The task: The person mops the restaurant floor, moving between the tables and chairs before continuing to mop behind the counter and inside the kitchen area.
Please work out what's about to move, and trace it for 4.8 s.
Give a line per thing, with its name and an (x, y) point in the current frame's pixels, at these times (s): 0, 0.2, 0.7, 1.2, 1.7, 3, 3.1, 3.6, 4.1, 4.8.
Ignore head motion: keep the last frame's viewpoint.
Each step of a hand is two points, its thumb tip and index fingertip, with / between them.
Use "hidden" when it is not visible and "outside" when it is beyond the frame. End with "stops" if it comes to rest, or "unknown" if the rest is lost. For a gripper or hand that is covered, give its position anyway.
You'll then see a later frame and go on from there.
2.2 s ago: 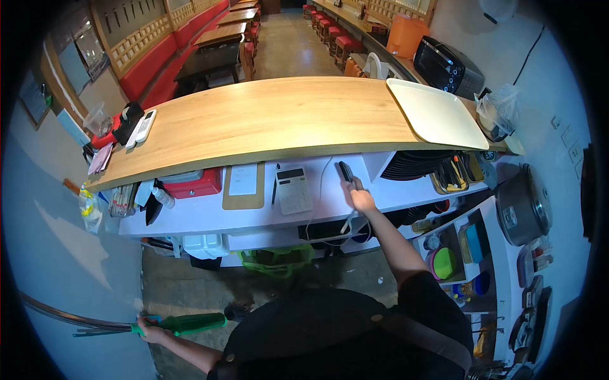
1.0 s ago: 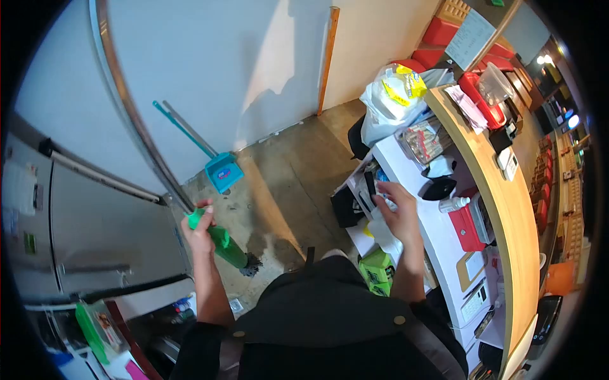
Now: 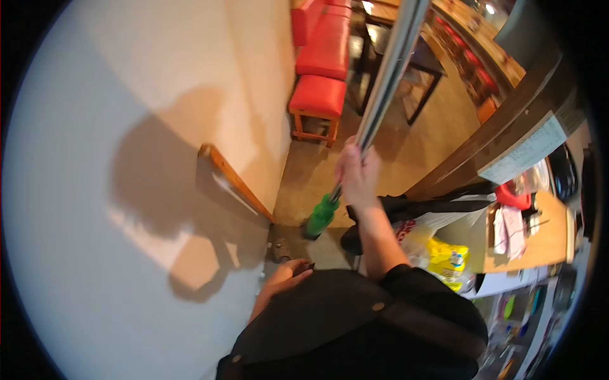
mop with green fittings and metal handle: (354, 160) (370, 107) (419, 76) (453, 66) (485, 61) (490, 49) (488, 45) (472, 28) (460, 19) (444, 5)
small black rectangular device: (304, 269) (261, 220) hidden hidden hidden hidden hidden hidden hidden hidden
left hand: (310, 268)/(304, 258) (267, 219)/(264, 217) (294, 144)/(290, 147) (337, 91)/(333, 94) (401, 80)/(399, 82) (442, 49)/(442, 49) (447, 51)/(447, 52) (437, 47)/(436, 48) (432, 28)/(432, 29) (417, 15)/(416, 17)
right hand: (350, 141)/(344, 147) (371, 84)/(369, 91) (428, 67)/(424, 75) (462, 61)/(459, 69) (491, 60)/(490, 62) (489, 47)/(489, 48) (487, 43)/(487, 44) (472, 26)/(472, 28) (458, 18)/(459, 18) (443, 4)/(444, 4)

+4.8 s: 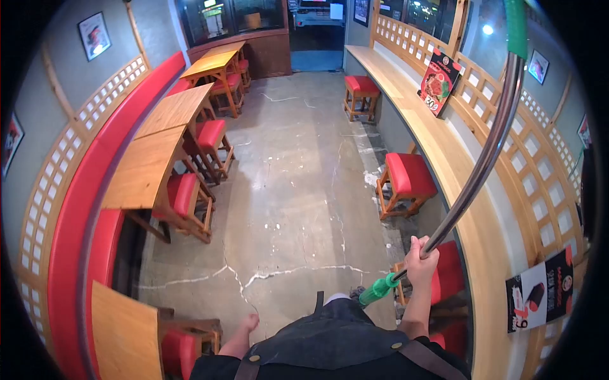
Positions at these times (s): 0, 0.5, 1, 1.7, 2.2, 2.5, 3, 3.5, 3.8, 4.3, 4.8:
mop with green fittings and metal handle: (415, 260) (365, 111) (330, 61) (309, 36) (293, 27) (292, 31) (285, 28) (284, 39) (284, 44) (260, 47) (280, 45)
left hand: (256, 313)/(257, 317) (279, 212)/(280, 216) (266, 158)/(264, 162) (273, 101)/(274, 103) (280, 56)/(278, 56) (294, 35)/(293, 34) (287, 38)/(287, 37) (293, 46)/(292, 46) (293, 49)/(293, 48) (265, 51)/(262, 51) (286, 51)/(286, 51)
right hand: (412, 238)/(414, 251) (358, 104)/(361, 110) (326, 57)/(329, 59) (307, 34)/(308, 35) (291, 26)/(293, 27) (291, 24)/(292, 26) (308, 9)/(306, 8) (295, 24)/(294, 24) (297, 31)/(297, 32) (266, 43)/(267, 45) (292, 37)/(292, 39)

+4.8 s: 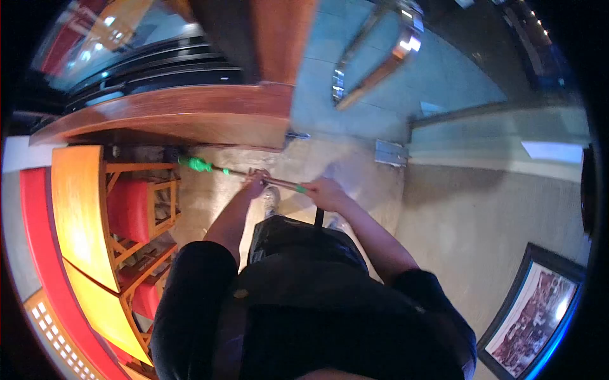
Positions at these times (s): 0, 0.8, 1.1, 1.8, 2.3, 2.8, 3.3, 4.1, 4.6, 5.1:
mop with green fittings and metal handle: (238, 174) (440, 213) (381, 236) (334, 250) (420, 272) (280, 282) (363, 304) (304, 318) (310, 314) (376, 333)
left hand: (268, 181)/(269, 173) (442, 227)/(435, 223) (388, 246)/(387, 242) (348, 251)/(345, 252) (418, 282)/(412, 275) (283, 277)/(282, 275) (377, 313)/(377, 309) (312, 315)/(310, 311) (329, 310)/(328, 309) (386, 332)/(379, 330)
right hand: (305, 189)/(299, 184) (465, 239)/(467, 247) (439, 274)/(438, 270) (396, 292)/(388, 286) (426, 315)/(427, 310) (325, 322)/(316, 310) (413, 347)/(413, 339) (346, 361)/(340, 349) (366, 356)/(364, 347) (384, 367)/(386, 366)

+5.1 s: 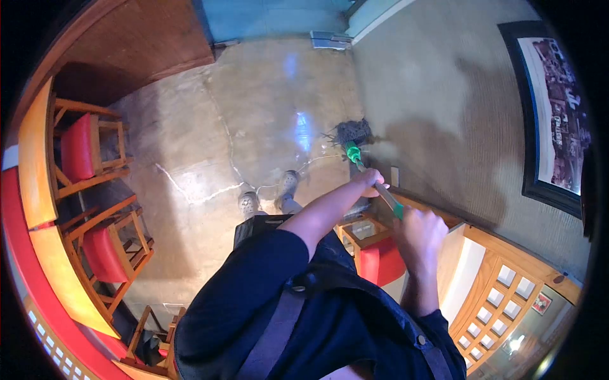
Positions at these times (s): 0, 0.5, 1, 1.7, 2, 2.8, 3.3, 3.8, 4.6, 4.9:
mop with green fittings and metal handle: (365, 172) (189, 227) (310, 238) (302, 263) (194, 264) (362, 269) (241, 316) (300, 325) (210, 340) (229, 337)
left hand: (388, 186)/(376, 187) (214, 219)/(207, 223) (349, 249)/(347, 246) (325, 268)/(326, 263) (215, 260)/(212, 259) (374, 268)/(369, 264) (262, 304)/(260, 298) (329, 326)/(330, 321) (227, 327)/(224, 325) (251, 328)/(250, 324)
right hand: (405, 214)/(409, 215) (231, 261)/(227, 257) (399, 288)/(395, 277) (361, 333)/(363, 321) (237, 300)/(239, 294) (376, 321)/(379, 318) (288, 361)/(288, 356) (353, 372)/(355, 367) (245, 374)/(245, 370) (275, 371)/(273, 366)

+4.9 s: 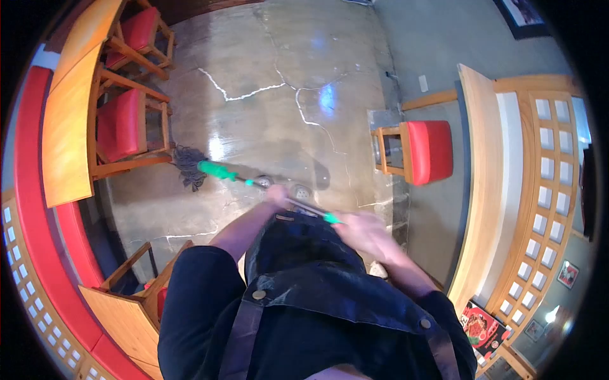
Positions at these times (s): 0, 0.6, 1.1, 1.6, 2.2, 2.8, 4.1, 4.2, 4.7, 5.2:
mop with green fittings and metal handle: (259, 186) (378, 193) (214, 233) (342, 251) (327, 257) (162, 247) (250, 270) (247, 270) (133, 264) (133, 265)
left hand: (287, 204)/(287, 198) (395, 206)/(384, 203) (233, 231)/(232, 227) (370, 263)/(369, 257) (350, 263)/(349, 260) (199, 249)/(199, 243) (301, 275)/(300, 272) (294, 275)/(295, 270) (151, 246)/(150, 243) (165, 265)/(145, 258)
right hand: (337, 222)/(333, 215) (407, 245)/(411, 244) (256, 274)/(258, 272) (418, 311)/(419, 302) (373, 328)/(374, 318) (190, 293)/(192, 284) (288, 352)/(297, 347) (283, 353)/(291, 348) (142, 286)/(141, 280) (162, 264)/(160, 258)

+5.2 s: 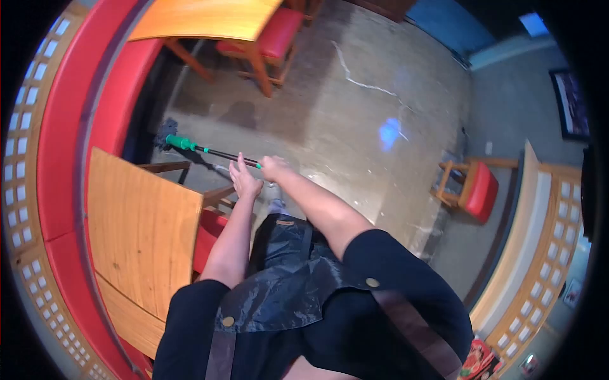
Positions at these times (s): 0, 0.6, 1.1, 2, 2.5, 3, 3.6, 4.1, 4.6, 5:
mop with green fittings and metal handle: (214, 153) (431, 271) (346, 245) (460, 291) (463, 294) (388, 299) (446, 313) (447, 319) (368, 320) (404, 327)
left hand: (262, 172)/(241, 152) (435, 288)/(434, 287) (353, 246)/(354, 243) (463, 308)/(460, 304) (456, 303)/(454, 298) (378, 289)/(376, 287) (448, 323)/(446, 319) (445, 321)/(445, 319) (363, 305)/(362, 303) (407, 331)/(406, 326)
right hand: (261, 169)/(259, 163) (464, 324)/(468, 317) (404, 294)/(403, 285) (486, 328)/(488, 323) (472, 327)/(474, 322) (418, 325)/(414, 322) (469, 348)/(472, 343) (458, 352)/(461, 347) (396, 347)/(392, 343) (434, 356)/(434, 351)

